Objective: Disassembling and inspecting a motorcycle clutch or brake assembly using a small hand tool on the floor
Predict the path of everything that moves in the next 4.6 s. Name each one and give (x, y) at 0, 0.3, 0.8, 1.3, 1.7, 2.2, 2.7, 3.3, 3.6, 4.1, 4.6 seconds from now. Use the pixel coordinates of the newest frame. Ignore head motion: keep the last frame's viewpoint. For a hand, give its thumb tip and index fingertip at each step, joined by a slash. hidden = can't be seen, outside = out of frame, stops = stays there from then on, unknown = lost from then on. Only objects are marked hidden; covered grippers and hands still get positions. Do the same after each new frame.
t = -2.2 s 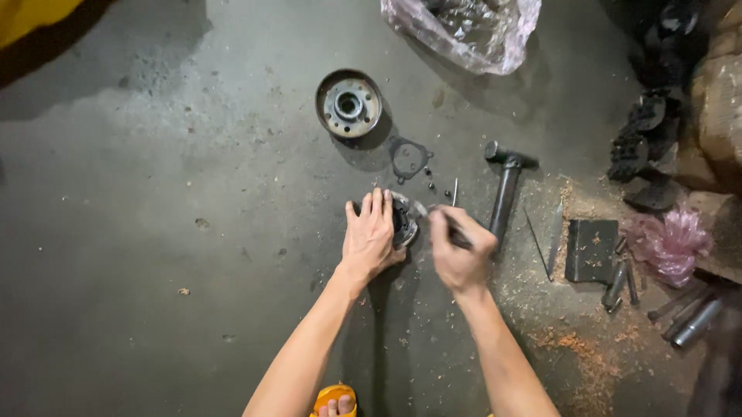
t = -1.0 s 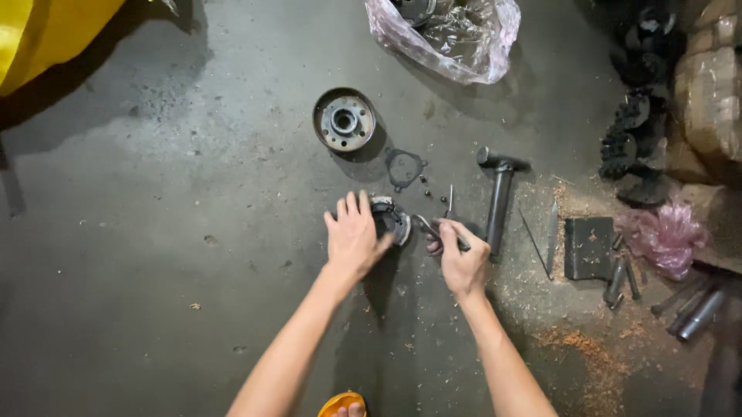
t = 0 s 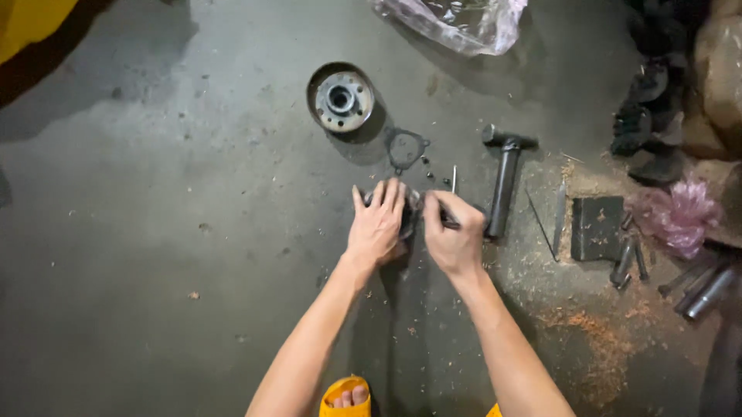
round clutch shoe assembly: (400, 211) (397, 213) (395, 215) (393, 218) (395, 223) (390, 223) (401, 213) (400, 228) stops
dark-handled pliers: (442, 217) (448, 224) (448, 216) (445, 245) (443, 256) (443, 256) (443, 256) hidden hidden hidden hidden
thin three-eared ring plate: (406, 149) (406, 149) (406, 149) (406, 149) (408, 159) (430, 142) (425, 218) (410, 233) stops
left hand: (402, 239)/(398, 191) (386, 230)/(372, 187) (408, 241)/(373, 192) (392, 250)/(379, 192) (398, 260)/(378, 199) (394, 259)/(373, 199) (361, 227)/(358, 219) (382, 222)/(370, 218) (381, 223)/(370, 220) (376, 225)/(367, 222) (372, 223)/(362, 222)
right hand: (429, 199)/(419, 204) (433, 210)/(426, 209) (431, 199)/(420, 205) (432, 239)/(449, 250) (412, 156)/(417, 144) (435, 142)/(434, 129) (446, 214)/(444, 212) (415, 235)/(416, 234) (412, 238)/(414, 239) (407, 243)/(410, 245) (408, 242)/(415, 247)

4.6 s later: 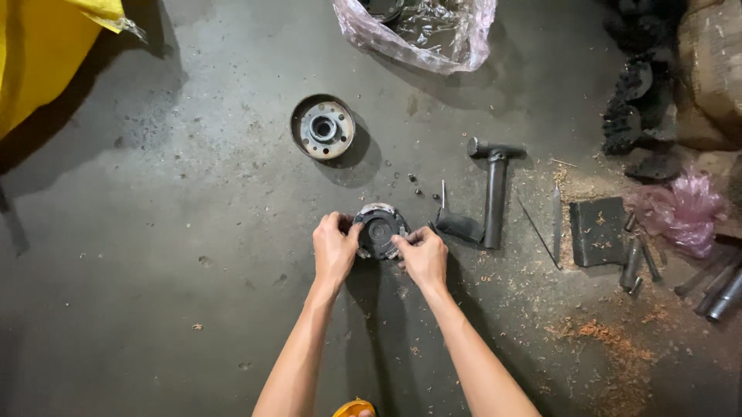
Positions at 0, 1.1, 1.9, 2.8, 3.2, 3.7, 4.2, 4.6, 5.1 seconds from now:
round clutch shoe assembly: (378, 232) (394, 234) (394, 234) (394, 234) (398, 232) (403, 229) (396, 222) stops
dark-handled pliers: hidden (481, 302) (396, 239) (434, 253) (418, 286) (411, 270) (419, 266) (419, 265) (409, 261)
thin three-eared ring plate: (378, 233) (393, 233) (393, 233) (393, 233) (395, 230) (399, 229) (396, 221) stops
left hand: (361, 227)/(351, 227) (385, 191)/(384, 191) (379, 226)/(377, 223) (344, 233)/(345, 229) (380, 259)/(391, 198) (391, 261)/(389, 196) (336, 232)/(334, 222) (353, 231)/(345, 227) (389, 238)/(383, 236)
right hand: (398, 242)/(407, 246) (475, 280)/(468, 283) (392, 243)/(402, 266) (421, 260)/(418, 270) (413, 295)/(416, 312) (406, 280)/(411, 290) (413, 273)/(413, 290) (413, 272)/(415, 292) (406, 267)/(406, 283)

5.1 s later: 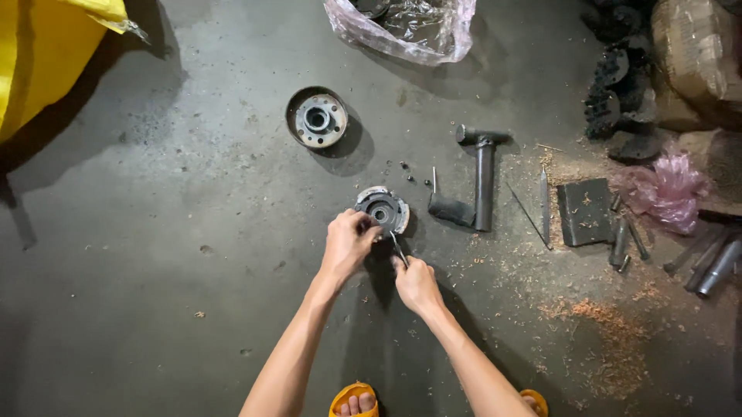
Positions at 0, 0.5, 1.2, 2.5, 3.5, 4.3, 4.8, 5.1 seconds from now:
round clutch shoe assembly: (381, 213) (381, 213) (381, 213) (383, 204) (383, 203) (386, 201) (390, 202) (394, 202)
dark-handled pliers: (401, 253) (402, 251) (406, 248) (420, 235) (420, 235) (418, 237) (410, 235) (420, 236)
thin three-eared ring plate: (381, 213) (381, 213) (381, 213) (385, 204) (384, 203) (387, 202) (391, 202) (394, 202)
left hand: (380, 232)/(374, 230) (386, 231)/(383, 229) (390, 238)/(388, 231) (390, 235)/(391, 231) (387, 234)/(390, 230) (388, 234)/(391, 229) (391, 234)/(393, 229) (391, 235)/(388, 225)
right hand: (398, 259)/(399, 275) (401, 259)/(399, 273) (403, 257)/(408, 273) (415, 234)/(428, 241) (414, 229)/(428, 241) (413, 229)/(423, 237) (417, 229)/(424, 236) (425, 233)/(433, 245)

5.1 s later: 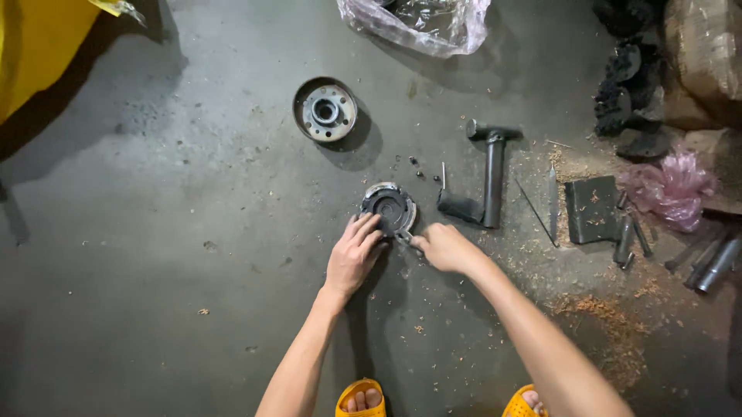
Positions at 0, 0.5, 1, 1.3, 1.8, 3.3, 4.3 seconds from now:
dark-handled pliers: (413, 243) (404, 231) (454, 286) (460, 291) (411, 256) (424, 255) (404, 254)
left hand: (384, 241)/(381, 231) (376, 238)/(378, 231) (394, 172)/(397, 166) (395, 170)/(394, 161) (372, 209)/(374, 200) (336, 229)/(335, 228) (376, 251)/(372, 183)
right hand: (418, 241)/(425, 253) (406, 241)/(411, 246) (446, 292)/(439, 293) (452, 292)/(447, 288) (416, 258)/(410, 274) (423, 263)/(416, 273) (404, 269)/(411, 284)

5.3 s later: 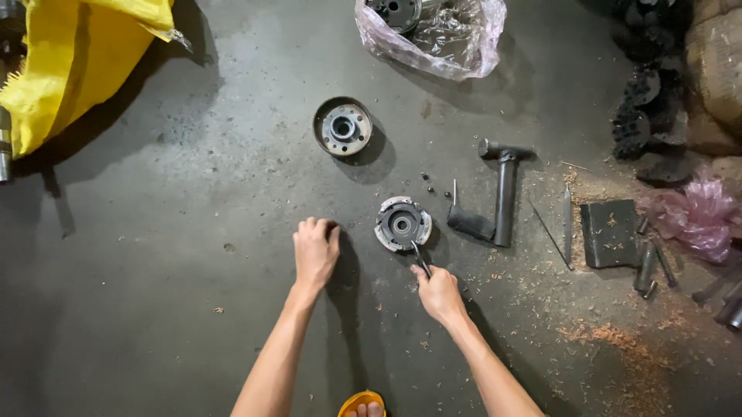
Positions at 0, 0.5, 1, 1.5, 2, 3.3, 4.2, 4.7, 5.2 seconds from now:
left hand: (339, 230)/(333, 228) (351, 230)/(344, 225) (382, 235)/(381, 230) (396, 244)/(395, 242) (397, 256)/(398, 245) (394, 251)/(401, 244) stops
right hand: (417, 270)/(419, 288) (413, 271)/(414, 289) (412, 272)/(412, 287) (410, 274)/(408, 286) (410, 270)/(409, 283) (424, 256)/(435, 261) (422, 249)/(438, 259) (418, 249)/(433, 256) (419, 248)/(429, 253)

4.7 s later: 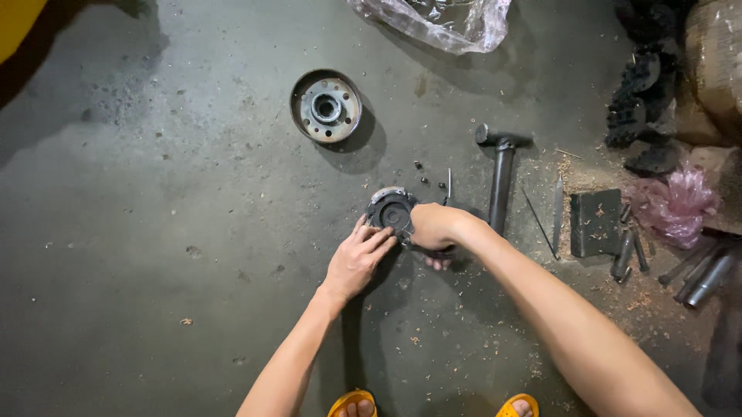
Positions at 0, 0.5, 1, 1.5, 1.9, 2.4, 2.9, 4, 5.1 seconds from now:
round clutch shoe assembly: (392, 215) (390, 215) (392, 210) (396, 204) (397, 205) (397, 205) (397, 205) (397, 205) (403, 203)
dark-handled pliers: (425, 250) (419, 250) (416, 245) (434, 234) (418, 222) (444, 243) (413, 223) (407, 222) (432, 261)
left hand: (387, 246)/(394, 238) (385, 244)/(392, 236) (387, 241)/(393, 233) (387, 236)/(390, 229) (392, 155)/(392, 151) (397, 148)/(394, 143) (379, 193)/(378, 184) (396, 211)/(395, 209) (390, 243)/(404, 173)
right hand: (413, 248)/(427, 255) (414, 246)/(424, 252) (415, 238)/(425, 246) (427, 234)/(425, 231) (419, 235)/(422, 240) (438, 252)/(433, 257) (413, 230)/(408, 252) (411, 231)/(412, 252) (430, 274)/(431, 292)

